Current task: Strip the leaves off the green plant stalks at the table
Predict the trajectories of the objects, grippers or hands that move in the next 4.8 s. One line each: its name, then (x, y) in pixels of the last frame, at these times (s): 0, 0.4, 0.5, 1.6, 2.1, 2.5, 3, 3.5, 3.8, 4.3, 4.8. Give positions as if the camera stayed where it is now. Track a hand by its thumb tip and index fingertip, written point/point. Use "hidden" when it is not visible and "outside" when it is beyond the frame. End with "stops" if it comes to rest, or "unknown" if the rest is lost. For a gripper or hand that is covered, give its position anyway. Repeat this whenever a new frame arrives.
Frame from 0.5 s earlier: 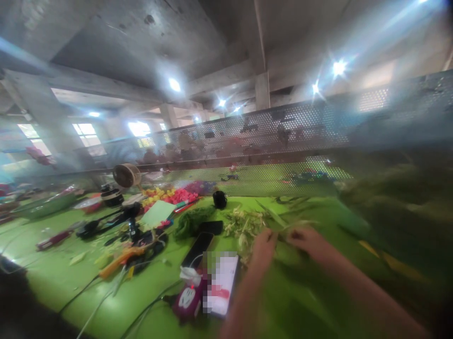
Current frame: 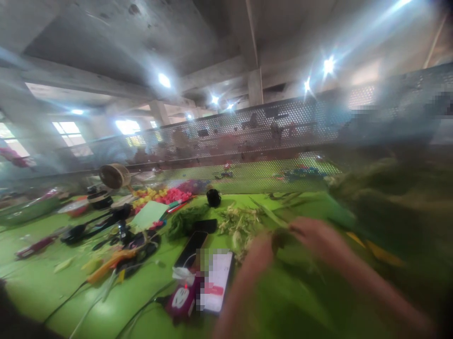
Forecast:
leafy green plant stalk: (283, 239) (280, 227) (278, 225) (275, 229) (281, 244) (280, 226) (277, 237) (286, 231) (279, 224) (280, 237) (283, 238)
left hand: (278, 242)/(282, 248) (275, 227)/(278, 234) (272, 225)/(275, 232) (268, 228)/(271, 235) (279, 244)/(282, 247) (272, 227)/(274, 234) (270, 233)/(274, 237) (277, 229)/(280, 235) (270, 227)/(271, 235) (275, 238)/(281, 237) (279, 239)/(282, 235)
right hand: (295, 232)/(289, 235) (285, 232)/(287, 235) (282, 233)/(284, 236) (277, 236)/(278, 241) unknown

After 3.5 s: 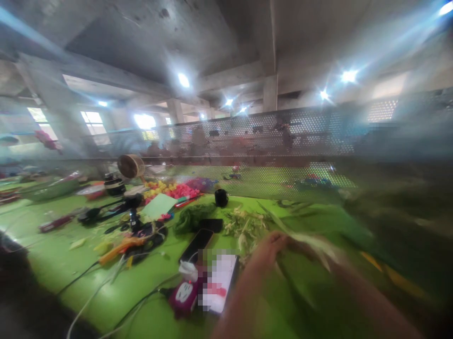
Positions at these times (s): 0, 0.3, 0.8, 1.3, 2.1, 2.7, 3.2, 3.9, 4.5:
leafy green plant stalk: (296, 240) (289, 232) (288, 246) (292, 247) (294, 249) (293, 247) (285, 232) (295, 238) (301, 260)
left hand: (287, 237)/(289, 244) (279, 234)/(279, 242) (283, 246)/(289, 246) (288, 248)/(291, 244) (291, 249)/(295, 249) (290, 250)/(295, 248) (282, 235)/(280, 237) (287, 239)/(285, 244) (295, 266)/(297, 264)

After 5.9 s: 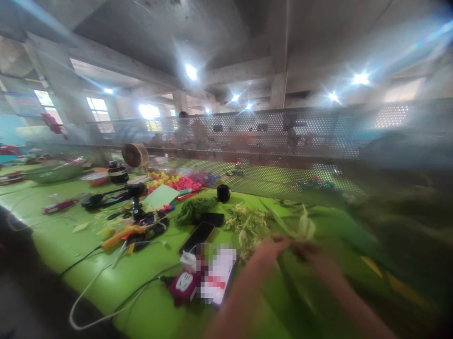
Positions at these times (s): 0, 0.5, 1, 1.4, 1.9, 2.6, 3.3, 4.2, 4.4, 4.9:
leafy green plant stalk: (299, 238) (299, 267) (293, 266) (304, 254) (308, 257) (305, 260) (298, 263) (296, 263) (295, 258) (294, 258)
left hand: (294, 242)/(289, 246) (291, 270)/(289, 274) (288, 256)/(287, 262) (284, 239)/(292, 238) (292, 249)/(304, 247) (296, 251)/(299, 250) (297, 245)/(291, 242) (296, 255)/(297, 254) (297, 252)/(297, 249) (293, 249)/(290, 246)
right hand: (296, 246)/(295, 253) (296, 258)/(293, 256) (290, 250)/(287, 249) (301, 240)/(298, 237) (303, 234)/(298, 229) (301, 239)/(296, 236) (298, 242)/(295, 241) (297, 243)/(299, 243) (301, 241)/(298, 239) (301, 248)/(297, 246)

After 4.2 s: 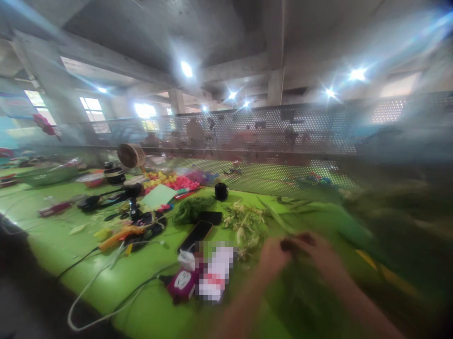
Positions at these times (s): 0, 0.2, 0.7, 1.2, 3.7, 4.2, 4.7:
left hand: (293, 250)/(294, 250) (293, 248)/(294, 245) (290, 245)/(287, 242) (290, 246)/(285, 243) (293, 243)/(291, 240) stops

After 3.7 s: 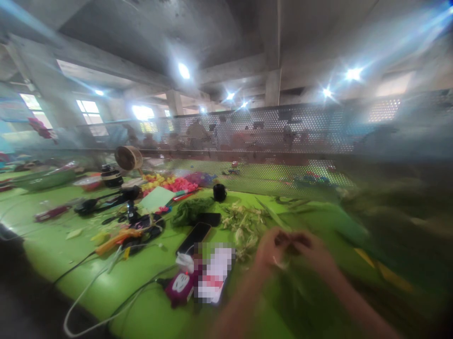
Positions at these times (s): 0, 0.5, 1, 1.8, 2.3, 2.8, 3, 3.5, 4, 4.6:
leafy green plant stalk: (288, 258) (287, 258) (288, 258) (287, 256) (285, 250) (284, 248) (283, 252) (287, 251) stops
left hand: (291, 243)/(289, 240) (288, 242)/(287, 241) (285, 245)/(287, 242) (283, 243)/(285, 241) (277, 237)/(275, 241) (282, 230)/(279, 237) (282, 229)/(278, 237) (284, 236)/(282, 237) (289, 242)/(288, 241) (284, 241)/(281, 239)
right hand: (294, 242)/(293, 241) (294, 244)/(290, 241) (296, 242)/(292, 239) (292, 241)/(293, 243) (299, 241)/(302, 243) unknown

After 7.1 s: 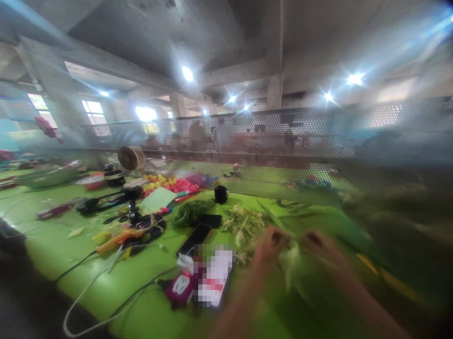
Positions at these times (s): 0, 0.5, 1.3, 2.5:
leafy green plant stalk: (292, 254) (291, 245) (292, 264) (296, 254)
left hand: (285, 239)/(285, 239) (281, 236)/(283, 237) (288, 253)/(289, 253) (288, 252)/(295, 253)
right hand: (301, 238)/(303, 241) (299, 240)/(302, 244) (293, 247)/(289, 242) (305, 240)/(307, 241)

